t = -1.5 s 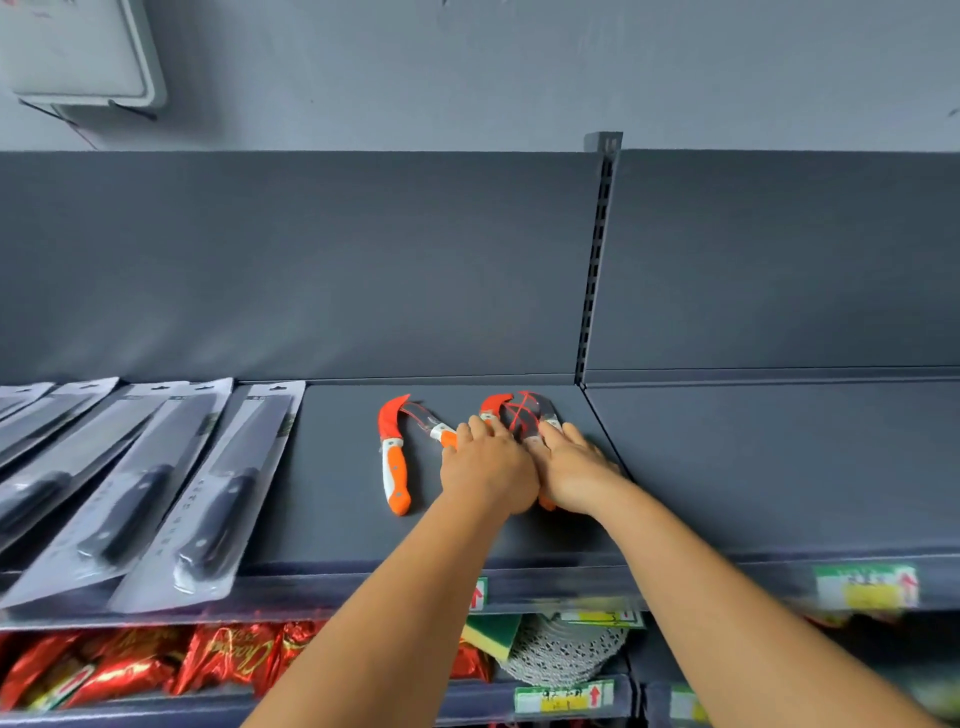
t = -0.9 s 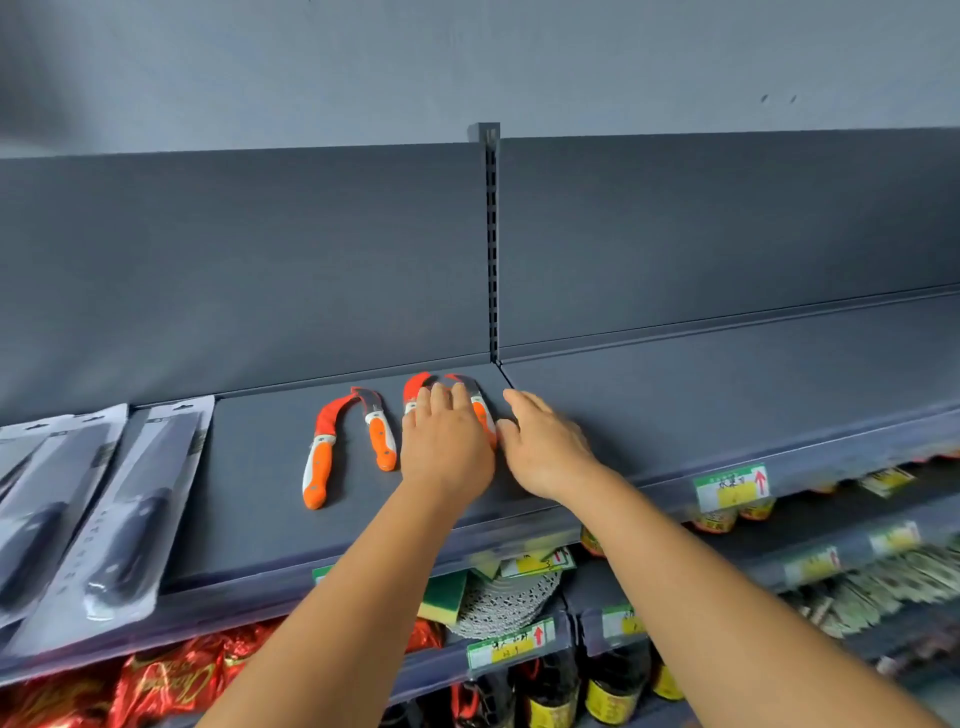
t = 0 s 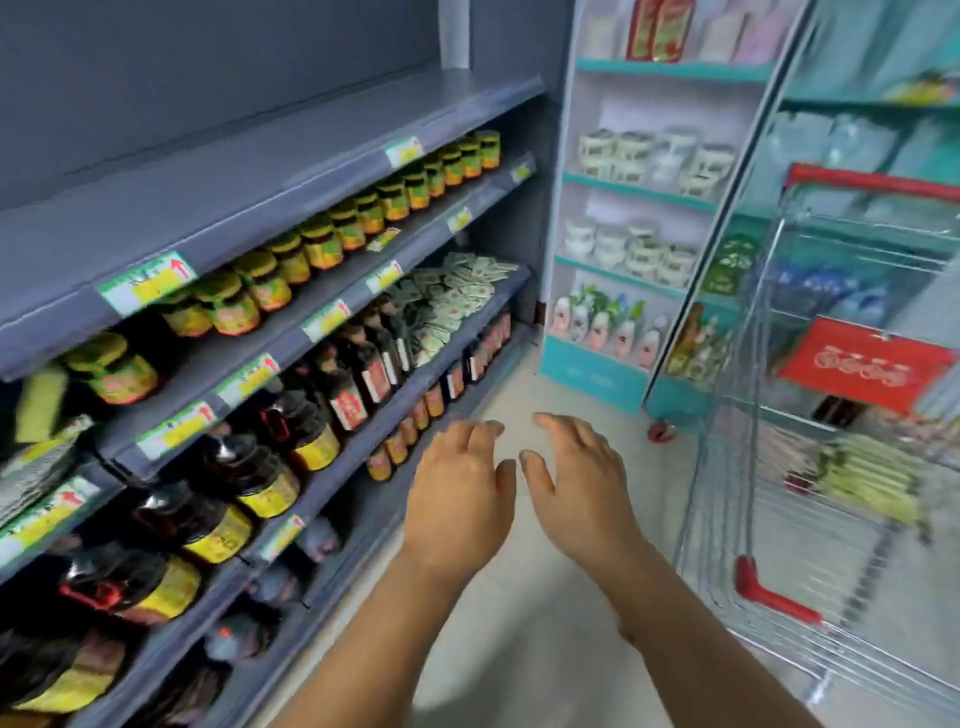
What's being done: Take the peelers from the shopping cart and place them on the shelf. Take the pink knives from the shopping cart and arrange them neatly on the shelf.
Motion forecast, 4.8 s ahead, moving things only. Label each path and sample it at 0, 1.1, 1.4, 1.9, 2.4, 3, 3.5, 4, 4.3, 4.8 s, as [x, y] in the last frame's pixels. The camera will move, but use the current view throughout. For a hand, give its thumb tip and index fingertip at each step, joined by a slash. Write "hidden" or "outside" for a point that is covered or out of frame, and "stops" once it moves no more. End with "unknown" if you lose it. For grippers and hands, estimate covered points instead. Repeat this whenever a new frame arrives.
pair of pink knives: hidden hidden hidden hidden hidden hidden hidden [752, 410] [798, 333] [728, 218]
pair of pink knives: hidden hidden hidden hidden hidden hidden [750, 432] [790, 413] [831, 335] [755, 223]
left hand: [509, 462]/[496, 434] [819, 447]/[821, 425] [835, 425]/[822, 397] [788, 439]/[760, 428] [764, 449]/[747, 448] [762, 453]/[758, 457] unknown
right hand: [525, 448]/[535, 414] [841, 461]/[860, 452] [862, 426]/[876, 414] [815, 440]/[813, 425] [778, 456]/[778, 441] [774, 450]/[774, 449] [755, 439]/[765, 457] [808, 444]/[805, 443] [837, 371]/[835, 373] [752, 271]/[746, 268]

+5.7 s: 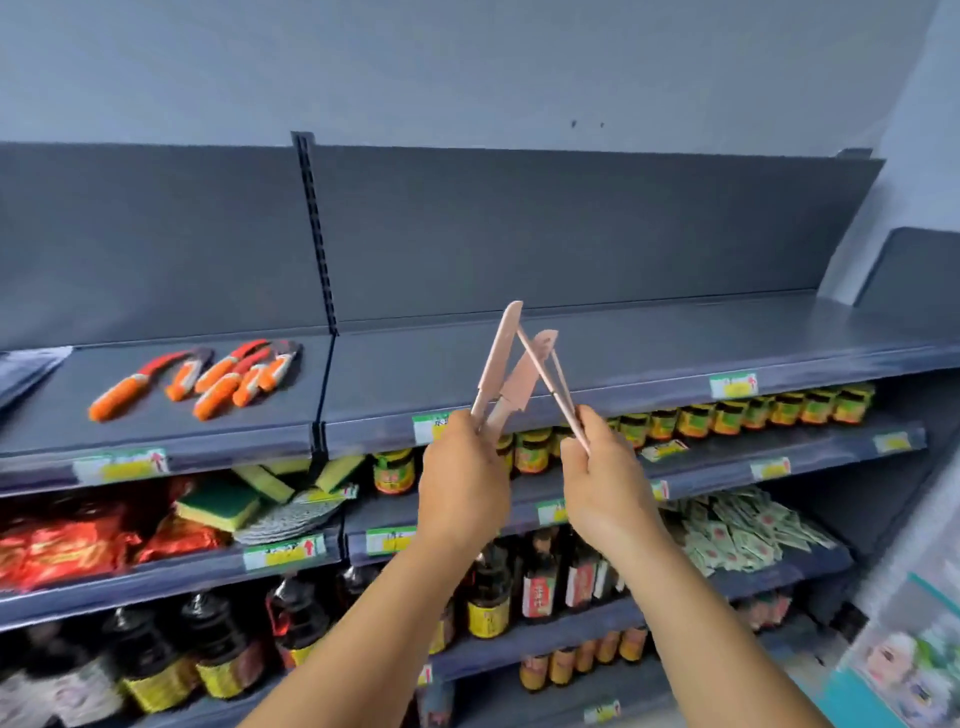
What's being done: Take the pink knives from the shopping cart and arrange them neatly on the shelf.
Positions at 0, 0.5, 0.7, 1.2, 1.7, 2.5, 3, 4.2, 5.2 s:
pair of pink knives: [504, 375] [418, 319] [402, 334] [396, 352] [400, 367] stops
pair of pink knives: [555, 387] [462, 332] [449, 345] [438, 351] [444, 361] stops
left hand: [481, 420]/[486, 434] [418, 361]/[422, 321] [411, 370]/[414, 336] [410, 379]/[401, 368] [454, 397]/[445, 366] outside outside outside outside
right hand: [571, 428]/[580, 390] [481, 355]/[480, 334] [463, 368]/[463, 337] [438, 365]/[454, 353] [468, 386]/[481, 358] outside outside outside outside

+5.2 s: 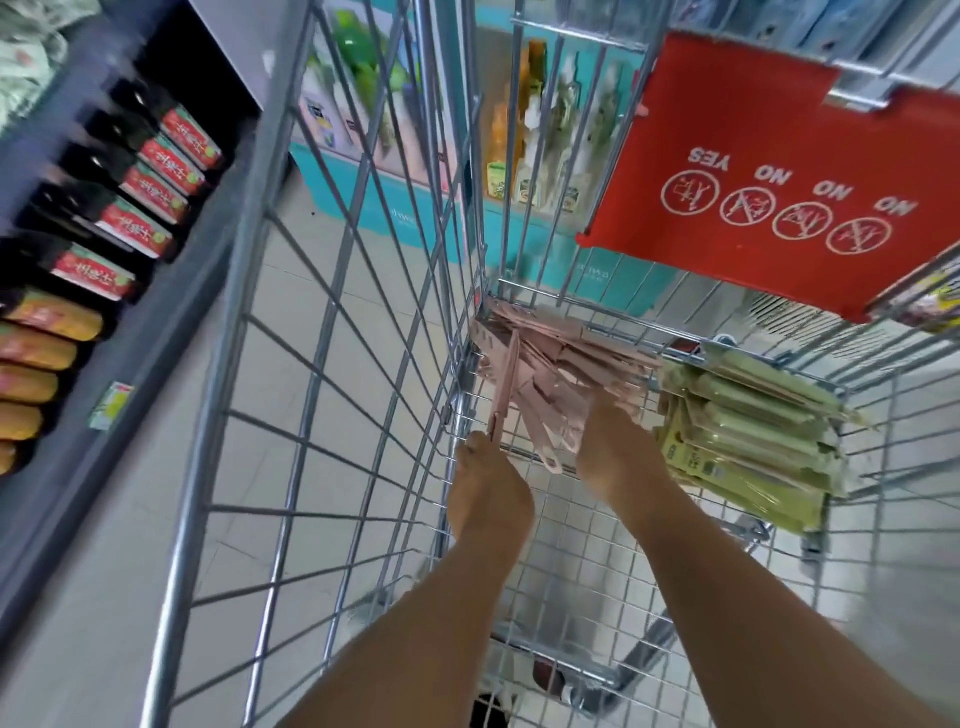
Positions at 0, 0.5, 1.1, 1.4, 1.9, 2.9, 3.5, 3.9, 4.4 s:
pair of pink knives: [504, 387] [542, 409] hidden hidden hidden hidden hidden hidden hidden
pair of pink knives: [567, 398] [647, 395] hidden hidden hidden hidden hidden hidden hidden
left hand: [499, 471]/[476, 439] [505, 528]/[505, 480] unknown
right hand: [606, 442]/[602, 394] [683, 516]/[676, 474] unknown

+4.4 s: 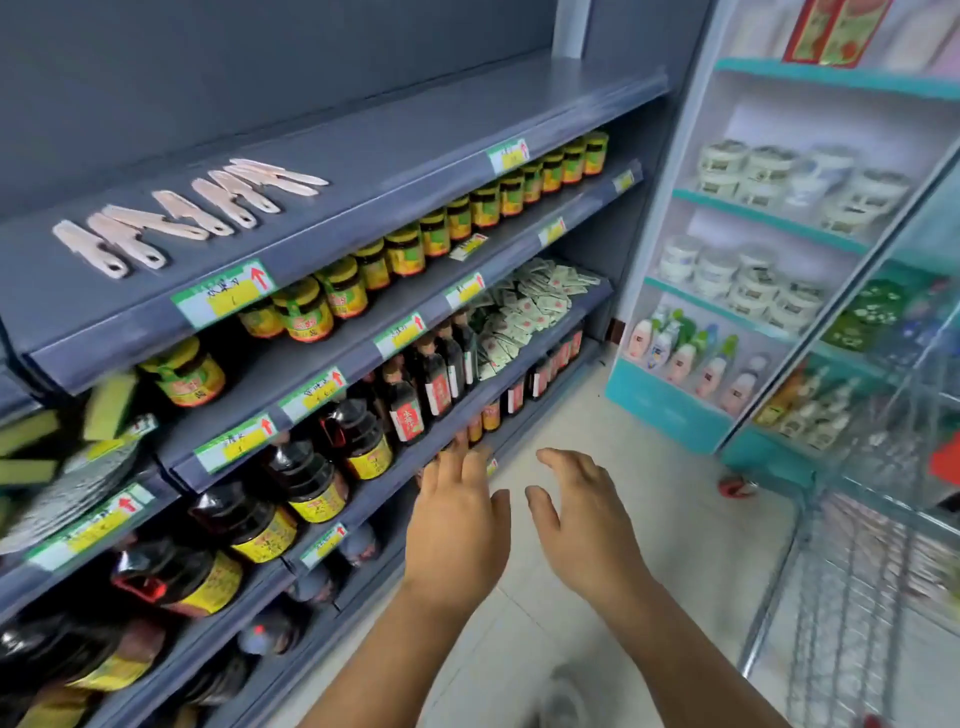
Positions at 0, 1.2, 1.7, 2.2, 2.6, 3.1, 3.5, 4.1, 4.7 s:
pair of pink knives: hidden hidden hidden hidden hidden hidden [827, 522] [832, 519] [900, 529]
pair of pink knives: hidden hidden hidden hidden hidden hidden [867, 545] [878, 548] [947, 534]
left hand: [497, 487]/[486, 448] outside outside [914, 567]/[902, 520] [877, 565]/[883, 528] [892, 559]/[862, 535] [881, 549]/[831, 542] [871, 539]/[862, 548] [922, 568]/[901, 554]
right hand: [534, 482]/[538, 445] outside outside outside [908, 568]/[895, 531] [893, 597]/[890, 569] [905, 578]/[896, 567] [910, 578]/[896, 568] outside/[954, 557]

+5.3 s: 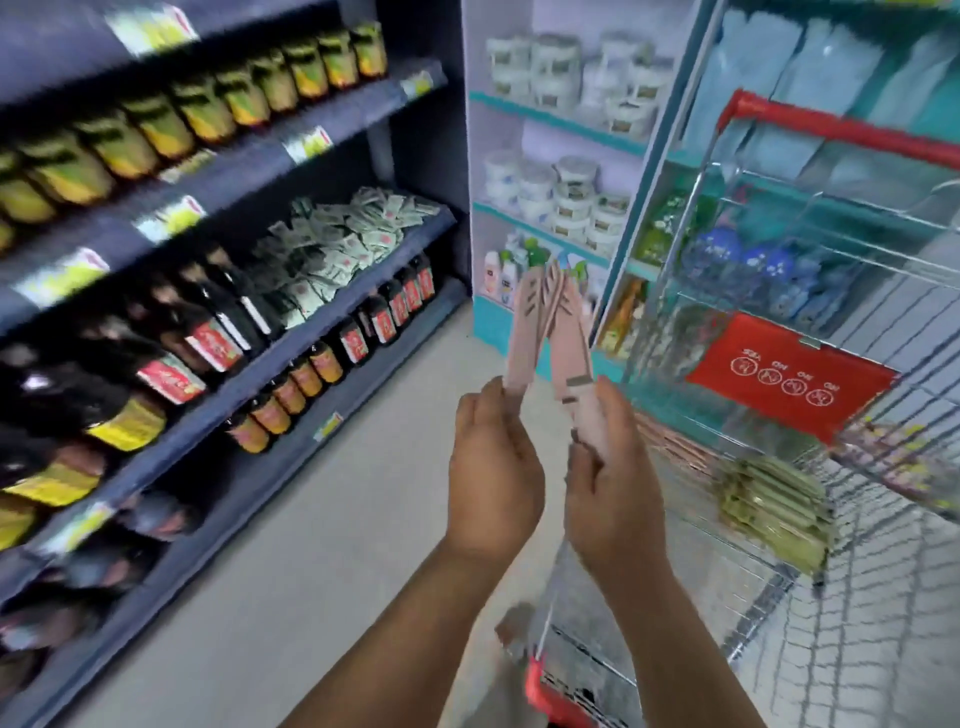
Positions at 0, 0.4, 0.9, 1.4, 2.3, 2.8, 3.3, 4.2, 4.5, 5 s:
pair of pink knives: [528, 333] outside outside outside outside outside stops
pair of pink knives: [574, 365] [56, 339] outside outside outside outside stops
left hand: [504, 403]/[519, 403] outside outside outside outside outside outside [219, 670]/[241, 605] [447, 636]/[457, 582] [707, 535]/[693, 500]
right hand: [581, 441]/[597, 374] [137, 464]/[107, 350] outside outside outside outside outside [271, 654]/[305, 591] [494, 634]/[520, 585] [723, 535]/[725, 508]

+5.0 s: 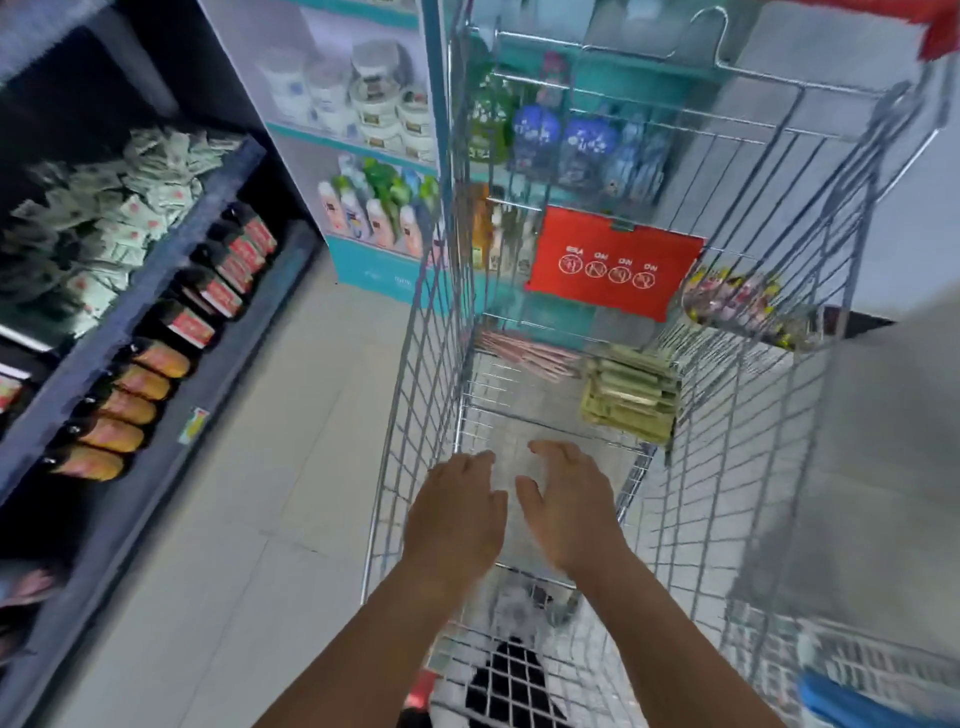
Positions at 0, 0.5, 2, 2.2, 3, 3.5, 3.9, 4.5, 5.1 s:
pair of pink knives: hidden hidden hidden hidden [489, 336] [42, 269] outside hidden hidden
pair of pink knives: hidden hidden [511, 374] [508, 375] [530, 334] [150, 264] outside hidden outside
left hand: [500, 476]/[493, 439] [521, 392]/[513, 359] unknown
right hand: [520, 469]/[529, 435] [543, 381]/[555, 355] [520, 397]/[527, 389] [522, 403]/[524, 395] [552, 381]/[534, 357] [202, 351]/[182, 268] outside unknown

